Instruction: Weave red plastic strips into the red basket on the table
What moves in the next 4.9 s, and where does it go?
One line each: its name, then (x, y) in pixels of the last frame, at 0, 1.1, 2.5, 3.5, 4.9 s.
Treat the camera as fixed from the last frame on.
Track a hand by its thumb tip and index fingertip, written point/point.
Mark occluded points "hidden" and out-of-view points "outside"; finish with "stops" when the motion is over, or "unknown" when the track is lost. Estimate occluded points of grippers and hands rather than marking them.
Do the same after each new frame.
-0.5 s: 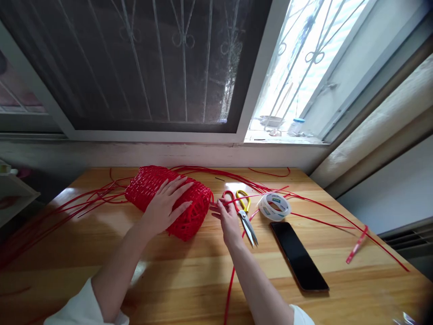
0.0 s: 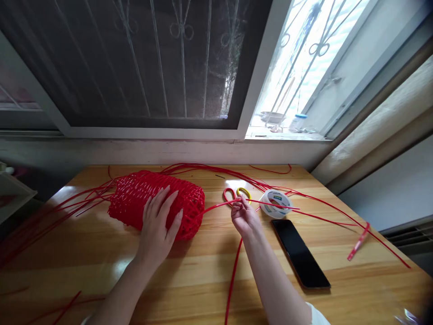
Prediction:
red plastic weaving strip: (252, 201) (182, 263) (217, 284) (213, 288) (209, 291)
left hand: (179, 212)/(178, 193) (184, 216)/(184, 217) (172, 219)/(177, 220) (181, 235)/(177, 245) (186, 226)/(183, 242)
right hand: (239, 193)/(240, 195) (178, 247)/(181, 244) (193, 217)/(196, 220) (195, 221)/(194, 216) (196, 226)/(188, 217)

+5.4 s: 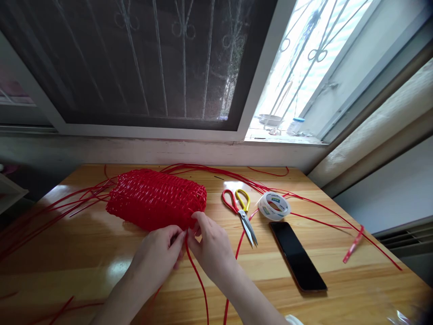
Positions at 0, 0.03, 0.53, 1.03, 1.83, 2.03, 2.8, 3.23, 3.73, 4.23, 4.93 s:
red woven basket: (157, 200) (157, 200) (158, 199) (157, 202) (154, 201) (154, 201) (154, 202) (154, 202) (159, 202) (162, 205) (170, 202)
red plastic weaving strip: (205, 296) (206, 296) (204, 305) (179, 303) (161, 307) (166, 301) (167, 295) (161, 305) (218, 289) (254, 280) (247, 279)
left hand: (184, 232)/(181, 249) (185, 232)/(183, 248) (185, 231)/(189, 239) (186, 237)/(187, 241) (183, 230)/(183, 241) (185, 231)/(181, 244) (185, 230)/(182, 243) (183, 230)/(181, 244) (186, 228)/(183, 241) (194, 245)/(195, 242) (194, 233)/(191, 227)
right hand: (194, 233)/(189, 224) (194, 232)/(189, 223) (192, 236)/(193, 216) (197, 235)/(193, 235) (196, 237)/(191, 227) (198, 238)/(192, 227) (197, 246)/(192, 235) (195, 237)/(194, 235) (194, 224)/(190, 224) (202, 218)/(205, 223) (208, 219)/(211, 222)

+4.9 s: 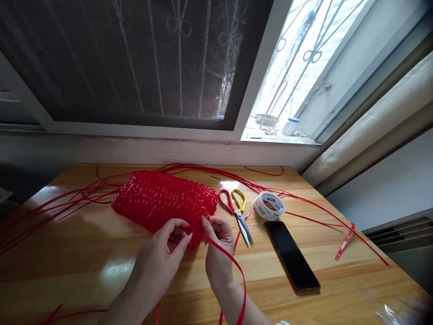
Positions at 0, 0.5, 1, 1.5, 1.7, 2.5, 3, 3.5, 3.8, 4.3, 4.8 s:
red woven basket: (165, 204) (172, 202) (175, 197) (176, 204) (174, 205) (176, 205) (173, 208) (171, 208) (169, 210) (157, 215) (154, 217)
red plastic weaving strip: (243, 282) (245, 200) (248, 218) (236, 200) (242, 200) (268, 184) (259, 197) (257, 185) (244, 172) (225, 184) (244, 206)
left hand: (189, 235)/(187, 229) (190, 238)/(186, 224) (210, 226)/(216, 209) (207, 231)/(206, 238) (205, 229)/(204, 239) (213, 235)/(207, 229) (200, 229)/(206, 215) (206, 224)/(203, 196) (203, 222)/(199, 199) (197, 224)/(199, 200) (192, 224)/(196, 202)
right hand: (204, 221)/(207, 223) (284, 192)/(285, 196) (225, 196)/(222, 196) (249, 188)/(246, 194) (261, 186)/(259, 194) (235, 195)/(229, 195) (238, 190)/(235, 194) (231, 201)/(225, 200) (231, 196)/(226, 197) (213, 205)/(215, 198) (265, 184)/(264, 189)

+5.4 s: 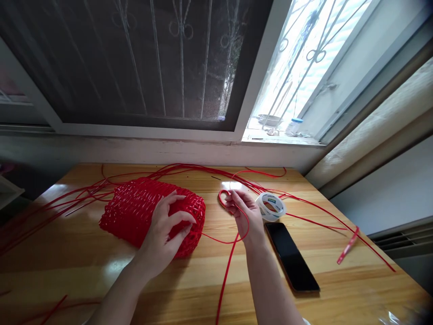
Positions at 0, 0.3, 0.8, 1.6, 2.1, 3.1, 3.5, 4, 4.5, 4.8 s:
red plastic weaving strip: (244, 235) (229, 210) (201, 308) (209, 314) (222, 302) (227, 305) (208, 318) (216, 308) (208, 318) (240, 284)
left hand: (186, 223)/(193, 220) (184, 228)/(198, 224) (200, 228)/(197, 233) (199, 223)/(196, 247) (191, 241)/(187, 267) (186, 240)/(181, 269) (184, 238)/(179, 263) (184, 239)/(178, 263) (183, 241)/(177, 267) (183, 238)/(176, 271)
right hand: (233, 194)/(232, 191) (220, 213)/(217, 208) (208, 282)/(193, 275) (216, 248)/(206, 240) (199, 233)/(192, 228) (197, 249)/(191, 241) (199, 260)/(190, 240) (193, 274)/(182, 238) (184, 271)/(181, 244) (197, 255)/(187, 234)

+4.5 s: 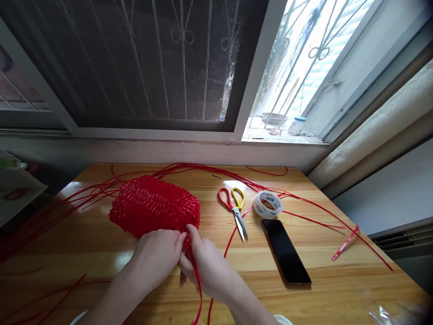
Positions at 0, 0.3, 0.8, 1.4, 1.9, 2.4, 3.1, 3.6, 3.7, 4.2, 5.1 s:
red plastic weaving strip: (201, 296) (230, 269) (221, 269) (223, 265) (236, 262) (229, 197) (228, 203) (232, 198) (233, 198) (218, 197) (226, 189)
left hand: (182, 233)/(176, 254) (182, 230)/(175, 257) (182, 228)/(171, 256) (185, 226)/(170, 248) (187, 224)/(183, 231) (186, 212)/(199, 202) (184, 214)/(187, 204) (191, 225)/(194, 211) (194, 220)/(199, 217) (191, 223)/(184, 232) (187, 214)/(193, 207)
right hand: (182, 258)/(180, 235) (192, 243)/(185, 227) (198, 230)/(188, 226) (193, 222)/(192, 220) (197, 219)/(199, 222) (266, 180)/(265, 185) (228, 190)/(224, 196) (206, 201)/(205, 207) (208, 198)/(206, 204) (229, 177)/(230, 182) (224, 166)/(226, 171)

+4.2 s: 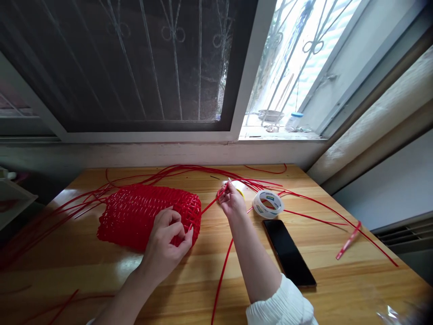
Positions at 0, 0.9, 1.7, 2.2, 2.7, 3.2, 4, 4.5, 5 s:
red woven basket: (150, 218) (149, 219) (145, 223) stops
red plastic weaving strip: (216, 200) (224, 190) (207, 189) (202, 187) (199, 193) (225, 196) (207, 291) (213, 312) (251, 293)
left hand: (188, 229)/(180, 240) (183, 220)/(190, 213) (183, 235)/(186, 212) (180, 243)/(184, 222) (175, 247)/(182, 234) (174, 247)/(181, 237) (174, 222)/(178, 228) (187, 225)/(183, 235) (186, 228)/(183, 233)
right hand: (227, 178)/(228, 183) (221, 166)/(223, 172) (206, 210)/(211, 193) (193, 207)/(189, 203) (206, 195)/(200, 182) (233, 186)/(232, 181) (217, 318)/(205, 315) (210, 236)/(199, 221) (203, 217)/(193, 215)

